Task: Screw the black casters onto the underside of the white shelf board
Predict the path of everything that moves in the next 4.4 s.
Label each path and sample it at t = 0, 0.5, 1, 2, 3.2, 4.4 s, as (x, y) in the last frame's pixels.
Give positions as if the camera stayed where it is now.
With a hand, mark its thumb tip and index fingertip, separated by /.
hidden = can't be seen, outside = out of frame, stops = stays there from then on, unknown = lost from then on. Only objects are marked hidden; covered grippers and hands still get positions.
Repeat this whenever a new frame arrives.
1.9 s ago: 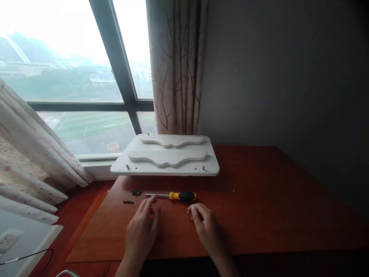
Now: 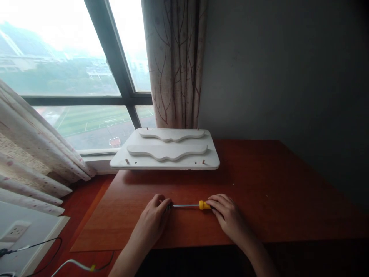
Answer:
white shelf board with casters: (167, 148) (167, 148) (167, 148) (175, 152) (184, 165) (189, 164)
left hand: (167, 208)/(173, 203) (162, 208)/(167, 200) (116, 175)/(115, 169) (125, 167)/(123, 161) (130, 186)/(124, 177) (147, 174)/(146, 168)
right hand: (216, 208)/(205, 204) (215, 210)/(207, 199) (223, 185)/(219, 175) (224, 161)/(219, 153) (245, 179)/(239, 169) (237, 167)/(234, 162)

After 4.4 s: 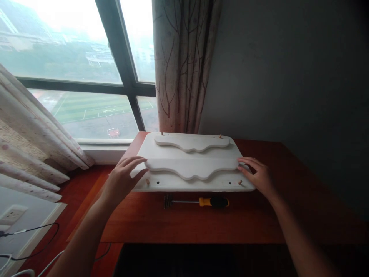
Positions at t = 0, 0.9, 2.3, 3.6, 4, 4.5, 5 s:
white scalloped rail: (191, 143) (193, 144) (191, 135) (192, 131) stops
left hand: (147, 168)/(147, 161) (156, 146)/(156, 139) (161, 135)/(161, 132) stops
right hand: (240, 167)/(237, 161) (227, 148)/(226, 141) (225, 136)/(222, 133) (223, 134)/(221, 131) stops

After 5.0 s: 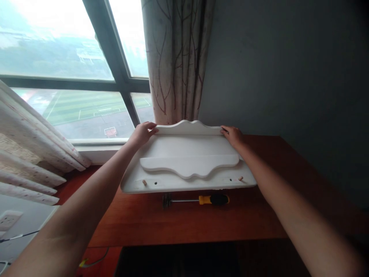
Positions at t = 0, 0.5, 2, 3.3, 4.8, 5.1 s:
white scalloped rail: (190, 165) (190, 165) (190, 165) (191, 157) (195, 168) (195, 170)
left hand: (158, 130)/(157, 128) (158, 129)/(157, 127) (147, 165)/(148, 158) (150, 156)/(152, 150) (144, 176)/(143, 166) (144, 178)/(144, 167)
right hand: (220, 130)/(219, 129) (220, 130)/(218, 128) (233, 161)/(230, 154) (232, 158)/(227, 151) (247, 171)/(242, 165) (248, 173)/(242, 167)

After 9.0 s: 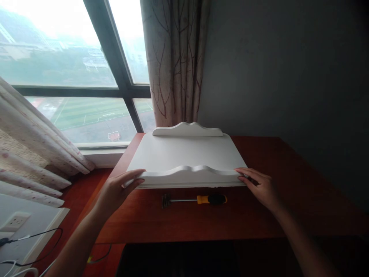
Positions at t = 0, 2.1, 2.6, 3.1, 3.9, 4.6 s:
white shelf board with casters: (188, 156) (190, 149) (189, 152) stops
white scalloped rail: (188, 130) hidden (188, 184) stops
left hand: (142, 181)/(143, 172) (135, 136)/(135, 141) (141, 140)/(139, 147) (138, 140)/(139, 148) (159, 201)/(163, 196) (165, 204)/(167, 198)

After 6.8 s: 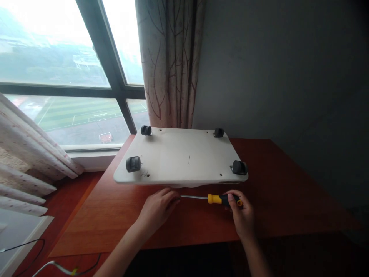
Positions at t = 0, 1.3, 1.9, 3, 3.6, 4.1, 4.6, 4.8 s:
yellow and black screwdriver: (212, 199) (219, 200) (236, 148) stops
single dark screw: hidden (185, 203) (222, 173) stops
left hand: (176, 198)/(178, 200) (183, 202)/(184, 202) (223, 172)/(222, 171) (221, 174)/(221, 174) stops
right hand: (229, 195)/(226, 195) (236, 194)/(234, 191) (232, 128)/(231, 121) (232, 133)/(231, 127) (237, 135)/(232, 129) (237, 132)/(238, 130) (233, 138)/(238, 131) (234, 136)/(240, 132)

